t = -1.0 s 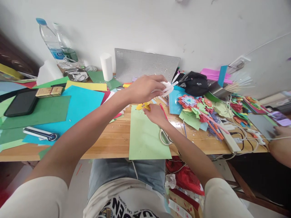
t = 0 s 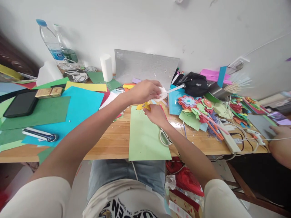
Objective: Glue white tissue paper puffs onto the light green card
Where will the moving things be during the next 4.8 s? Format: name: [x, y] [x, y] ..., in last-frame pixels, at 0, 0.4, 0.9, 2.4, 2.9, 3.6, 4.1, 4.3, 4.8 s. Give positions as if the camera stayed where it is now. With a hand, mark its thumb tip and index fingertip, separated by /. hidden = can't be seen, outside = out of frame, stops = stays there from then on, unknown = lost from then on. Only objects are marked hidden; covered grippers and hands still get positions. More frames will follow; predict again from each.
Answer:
white tissue paper puff: [162, 94] [160, 94] [161, 96] [162, 96] [160, 95] [157, 96] [157, 98] stops

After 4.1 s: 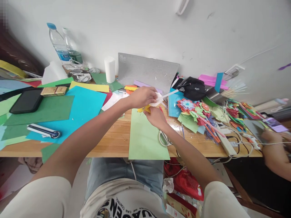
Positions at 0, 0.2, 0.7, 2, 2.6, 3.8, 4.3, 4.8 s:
yellow hot glue gun: [146, 109] [147, 109] [149, 109] [146, 106] [147, 106] [148, 107] [148, 110] [154, 108]
white tissue paper puff: [158, 99] [158, 100] [159, 100] [155, 98] [157, 97] [158, 98] [157, 101] [146, 89]
left hand: [154, 100]/[154, 103] [155, 101]/[154, 104] [157, 101]/[156, 104] [151, 99]/[150, 102] [152, 99]/[152, 102] [156, 100]/[155, 102] [153, 103]/[154, 105] [143, 90]/[147, 93]
right hand: [146, 112]/[147, 112] [147, 112]/[148, 113] [149, 112]/[150, 114] [146, 109]/[147, 110] [146, 109]/[148, 110] [148, 109]/[150, 109] [147, 113]/[148, 114] [153, 111]/[153, 114]

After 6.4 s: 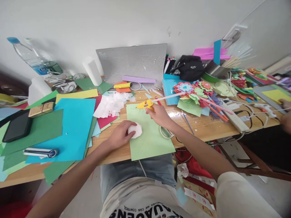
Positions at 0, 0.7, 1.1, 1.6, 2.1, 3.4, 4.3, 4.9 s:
yellow hot glue gun: [147, 105] [142, 103] [142, 104] [140, 105] [140, 107] [139, 104] [142, 105] [144, 105]
right hand: [147, 109]/[147, 112] [143, 107]/[145, 109] [143, 108]/[144, 109] [142, 108]/[143, 110] [141, 111]/[142, 111] [140, 109]/[142, 110] [144, 109]/[145, 110] [143, 108]/[145, 110]

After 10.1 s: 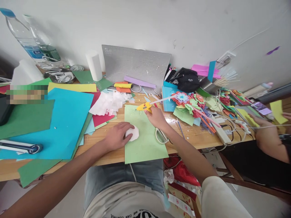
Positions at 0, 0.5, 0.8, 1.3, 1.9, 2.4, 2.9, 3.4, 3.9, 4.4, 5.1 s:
yellow hot glue gun: [145, 107] [144, 104] [145, 105] [144, 104] [146, 106] [146, 107] [146, 111] [146, 112] [144, 113] [145, 113] [148, 113]
right hand: [145, 111]/[146, 112] [145, 109]/[145, 109] [145, 109]/[146, 110] [145, 108]/[145, 110] [146, 110]/[147, 112] [146, 111]/[147, 113] [147, 115]/[147, 117] [146, 116]/[146, 117] [145, 117]/[144, 117] [146, 117]/[145, 119] [148, 117]/[148, 119]

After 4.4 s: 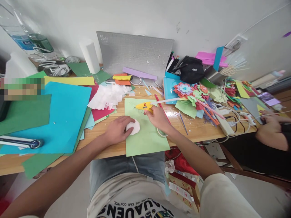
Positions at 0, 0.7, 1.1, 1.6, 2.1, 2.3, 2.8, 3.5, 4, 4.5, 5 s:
yellow hot glue gun: [145, 106] [148, 106] [149, 105] [163, 101] [188, 109] [187, 108] [185, 110] [183, 111] stops
white tissue paper puff: [134, 127] [134, 127] [134, 127] [133, 127] [135, 104] [133, 102] [135, 99] [134, 104] [136, 103] [135, 102] [132, 102]
left hand: [132, 128]/[135, 123] [131, 128]/[134, 123] [132, 128]/[134, 123] [132, 127]/[134, 124] [132, 103]/[132, 100] [132, 101]/[131, 97] [132, 100]/[133, 97] [133, 105]/[132, 104] [131, 106]/[137, 105] [134, 109]/[138, 105] [140, 113]/[139, 103]
right hand: [146, 110]/[146, 112] [149, 110]/[149, 112] [149, 110]/[149, 112] [161, 103]/[161, 107] [187, 110]/[184, 113] [186, 110]/[183, 113] [184, 111]/[182, 114] [181, 112]/[180, 116] stops

